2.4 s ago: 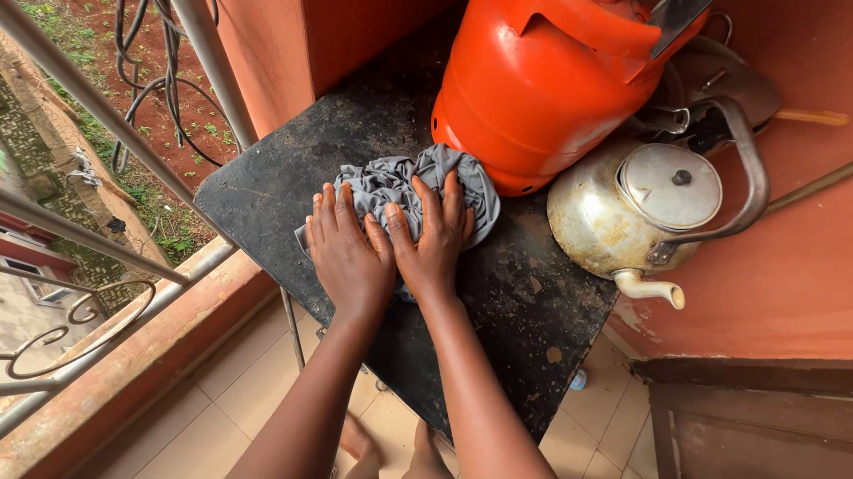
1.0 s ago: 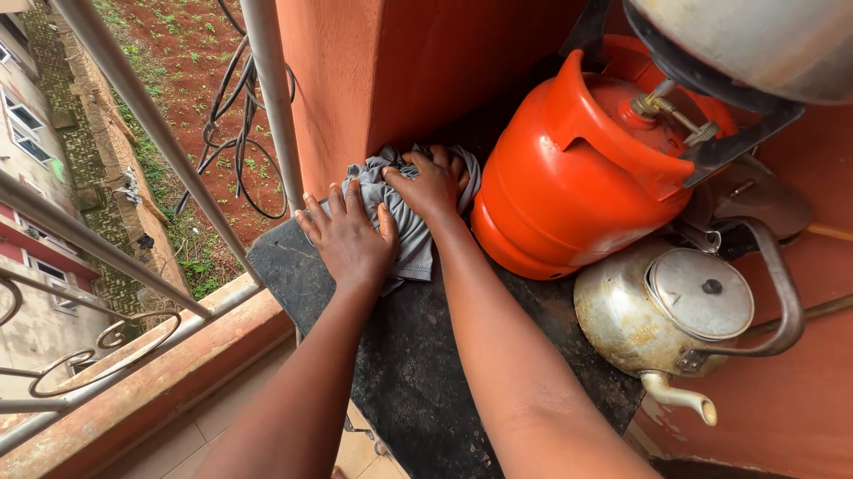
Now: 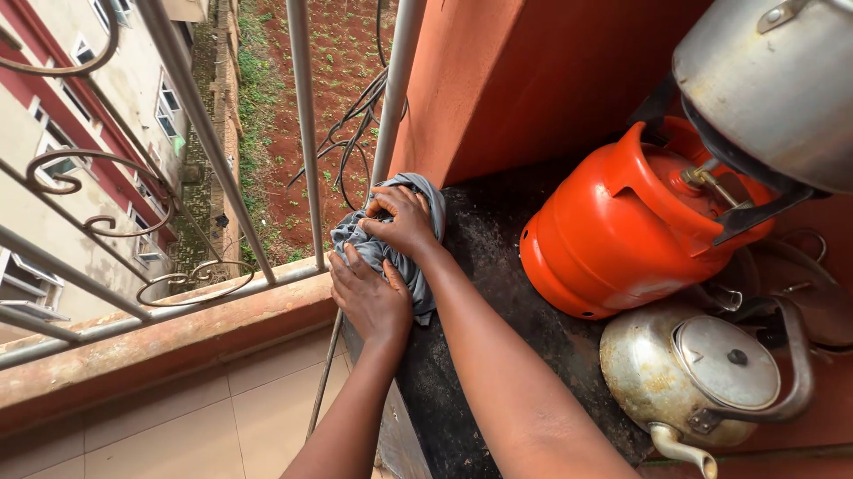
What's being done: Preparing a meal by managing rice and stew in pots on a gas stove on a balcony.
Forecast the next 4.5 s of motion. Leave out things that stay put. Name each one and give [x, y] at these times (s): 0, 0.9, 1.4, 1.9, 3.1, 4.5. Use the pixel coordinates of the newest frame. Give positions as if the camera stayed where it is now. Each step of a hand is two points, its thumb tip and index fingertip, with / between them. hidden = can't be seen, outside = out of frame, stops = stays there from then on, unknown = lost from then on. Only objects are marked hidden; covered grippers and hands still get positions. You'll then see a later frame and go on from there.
grey cloth: [393, 239] [393, 273] [403, 360] [434, 388] [484, 303] [430, 313]
left hand: [387, 262]/[343, 245] [391, 321]/[361, 332] [412, 370]/[332, 356] [436, 377]/[433, 348] [452, 292]/[446, 297] [390, 228]/[385, 225]
right hand: [362, 223]/[372, 217] [349, 294]/[341, 281] [364, 320]/[369, 315] [474, 303]/[460, 296] [499, 286]/[522, 249] [433, 336]/[432, 297]

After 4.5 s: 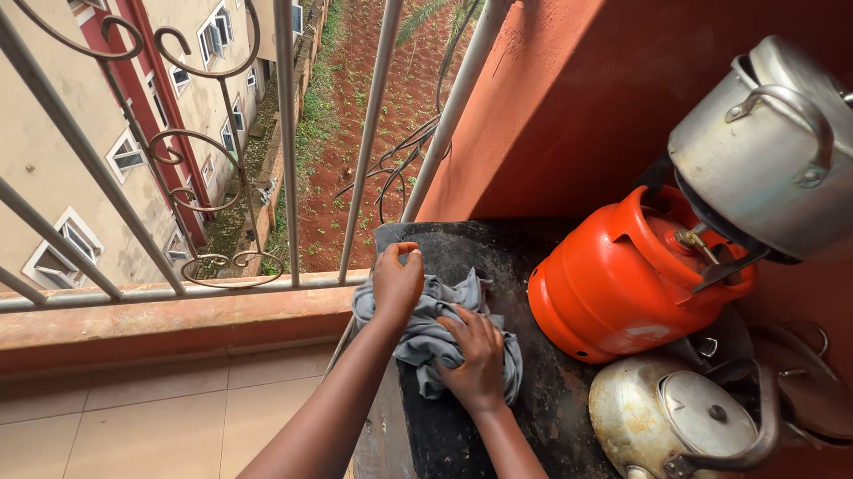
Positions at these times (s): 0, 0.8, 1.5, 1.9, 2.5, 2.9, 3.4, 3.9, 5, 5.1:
grey cloth: [437, 333] [496, 259] [456, 271] [496, 265] [472, 262] [435, 254] [414, 322] [497, 362] outside outside
left hand: [416, 251]/[412, 249] [413, 246]/[413, 246] [430, 249]/[432, 248] [416, 245]/[421, 244] [415, 240]/[422, 239] [413, 235]/[419, 235] [419, 247]/[425, 246] [454, 272]/[459, 271] [549, 351]/[550, 346] [564, 357]/[565, 349]
right hand: [436, 355]/[442, 317] [492, 234]/[514, 231] [450, 266]/[466, 242] [509, 247]/[527, 245] [456, 243]/[471, 223] [399, 249]/[404, 221] [380, 315]/[381, 289] [485, 310]/[485, 296] [574, 474]/[554, 417] outside/[571, 412]

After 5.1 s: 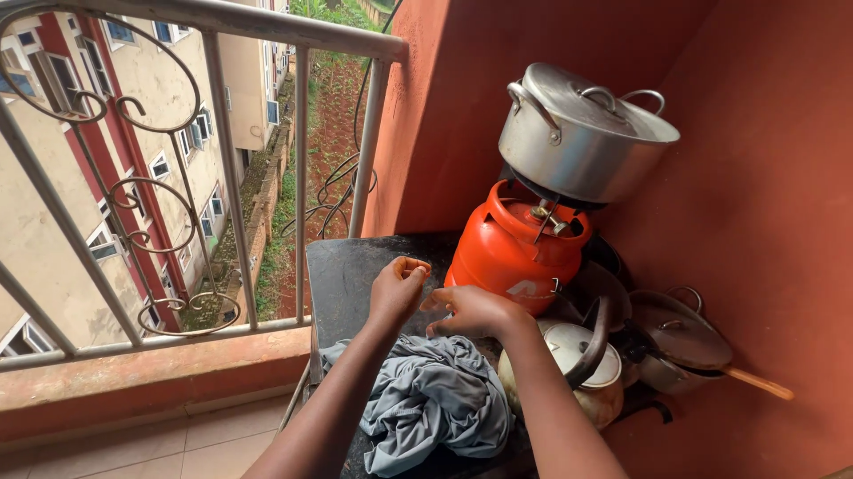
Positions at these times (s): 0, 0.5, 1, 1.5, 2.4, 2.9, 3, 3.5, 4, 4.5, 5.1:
large aluminium pot lid: [597, 105] [597, 105] [597, 105] [597, 105] [616, 127] [622, 134] [624, 137] [596, 147] [596, 149] [598, 147] [590, 144]
left hand: [418, 270]/[424, 269] [479, 163]/[482, 162] [554, 102]/[552, 103] [591, 64]/[590, 67] [630, 51]/[602, 38] [615, 43]/[577, 34] [614, 47]/[581, 41] [601, 63]/[575, 72] [594, 74]/[565, 93] [579, 114]/[550, 124] [580, 127]/[552, 121]
right hand: [430, 337]/[427, 307] [477, 251]/[464, 219] [570, 156]/[556, 137] [634, 88]/[630, 84] [630, 92]/[633, 86] [643, 110]/[646, 106] [642, 110]/[642, 105] [612, 125]/[613, 118] [604, 130]/[603, 122] [600, 129]/[598, 121] [592, 129]/[592, 119]

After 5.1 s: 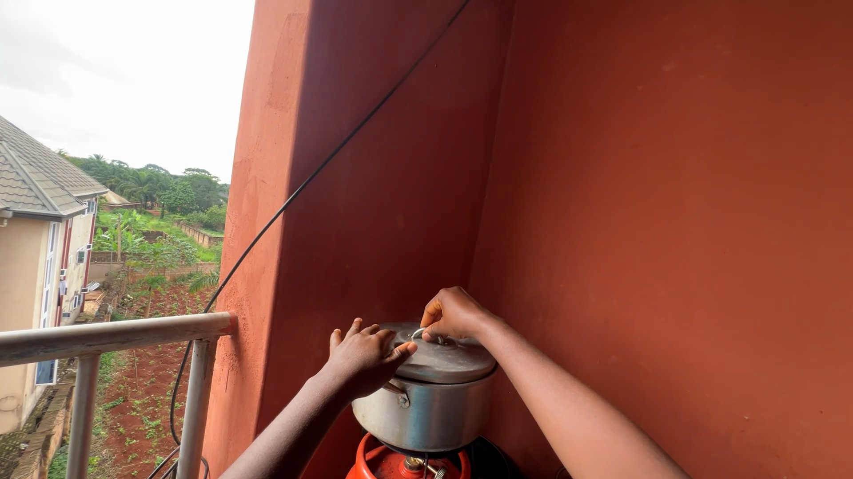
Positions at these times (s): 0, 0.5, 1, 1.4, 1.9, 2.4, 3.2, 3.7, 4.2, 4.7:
large aluminium pot lid: [429, 353] [437, 330] stops
left hand: [414, 346]/[391, 337] [387, 322]/[376, 322] [389, 336]/[373, 326] [392, 343]/[370, 328] [391, 371]/[370, 341] [374, 411]/[362, 347] outside/[346, 464] outside outside outside
right hand: [427, 338]/[425, 328] [412, 317]/[428, 323] [402, 346]/[425, 310] [419, 312]/[440, 278] [387, 357]/[420, 308] [357, 399]/[400, 331] outside/[414, 443] outside outside outside

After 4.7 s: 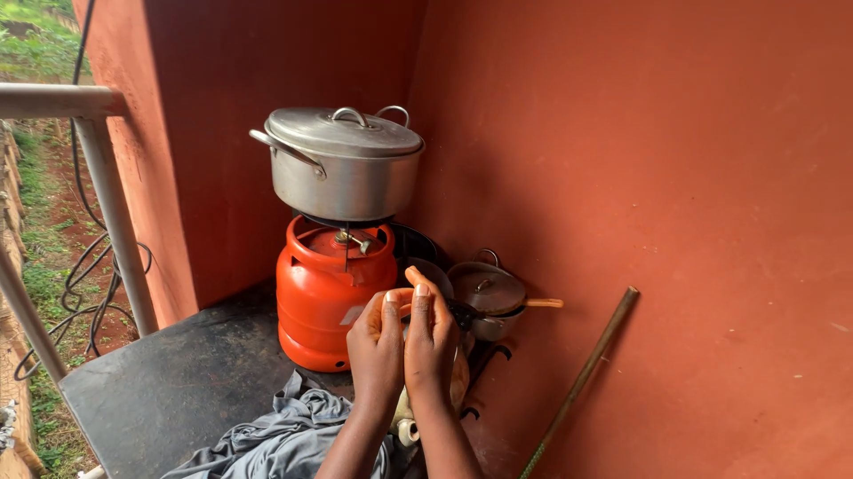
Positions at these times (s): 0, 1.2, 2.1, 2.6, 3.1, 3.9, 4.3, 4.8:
small aluminium stew pot: [482, 303] [482, 303] [479, 295] [505, 297] [535, 310] [546, 285] [505, 314] [368, 375]
small stained pot lid: [488, 290] [488, 290] [480, 286] [508, 287] [537, 296] [555, 258] [521, 284] [379, 327]
orange-handled serving spoon: [537, 302] [537, 302] [523, 298] [552, 294] [590, 310] [631, 251] [597, 258] [469, 255]
left hand: [394, 296]/[410, 297] [532, 269]/[518, 270] [525, 279]/[507, 281] [528, 273]/[516, 275] [537, 284]/[524, 284] [479, 225]/[447, 232] [403, 225]/[413, 247] [228, 256]/[277, 276]
right hand: [424, 289]/[411, 272] [514, 292]/[508, 295] [482, 295]/[463, 299] [515, 310]/[510, 308] [541, 315]/[536, 312] [605, 311]/[586, 297] [597, 333]/[601, 330] [492, 351]/[500, 346]

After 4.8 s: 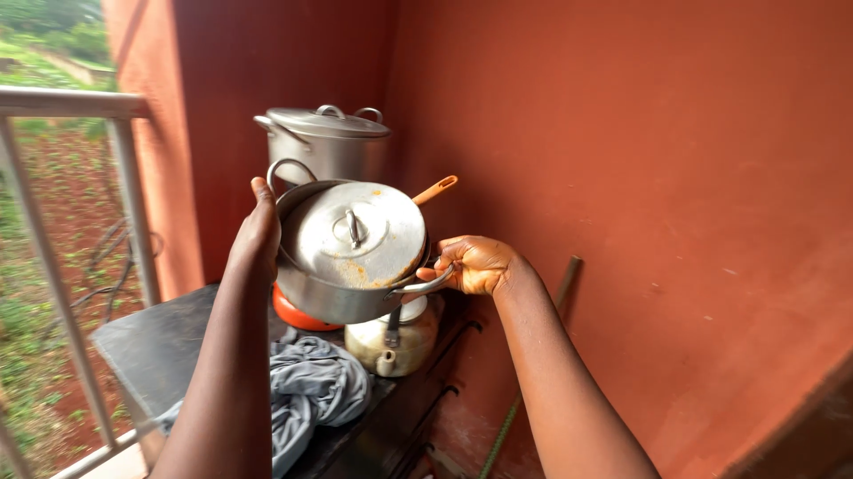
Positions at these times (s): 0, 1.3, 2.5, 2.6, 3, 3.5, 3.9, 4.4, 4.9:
small aluminium stew pot: [349, 255] [227, 287] [211, 289] [210, 293] [207, 301] stops
small stained pot lid: [359, 234] [224, 286] [223, 295] [224, 298] [231, 302] [227, 306] [187, 264] [144, 260] [121, 252]
orange-handled serving spoon: [426, 194] [274, 235] [274, 260] [274, 262] [274, 267] [271, 268] [242, 289] [243, 297] [236, 301]
left hand: [255, 178]/[285, 209] [89, 274]/[100, 301] [146, 276]/[179, 295] [148, 279]/[182, 298] [205, 271]/[178, 281] [219, 300]/[206, 302] [171, 262]/[166, 262] [127, 264]/[127, 263] [107, 261]/[105, 259]
right hand: [440, 259]/[445, 254] [280, 280]/[274, 289] [271, 277]/[272, 300] [271, 281]/[272, 304] [273, 283]/[295, 283] [281, 267]/[282, 257] [262, 266]/[251, 250] [265, 279]/[255, 274] [261, 288]/[256, 279]

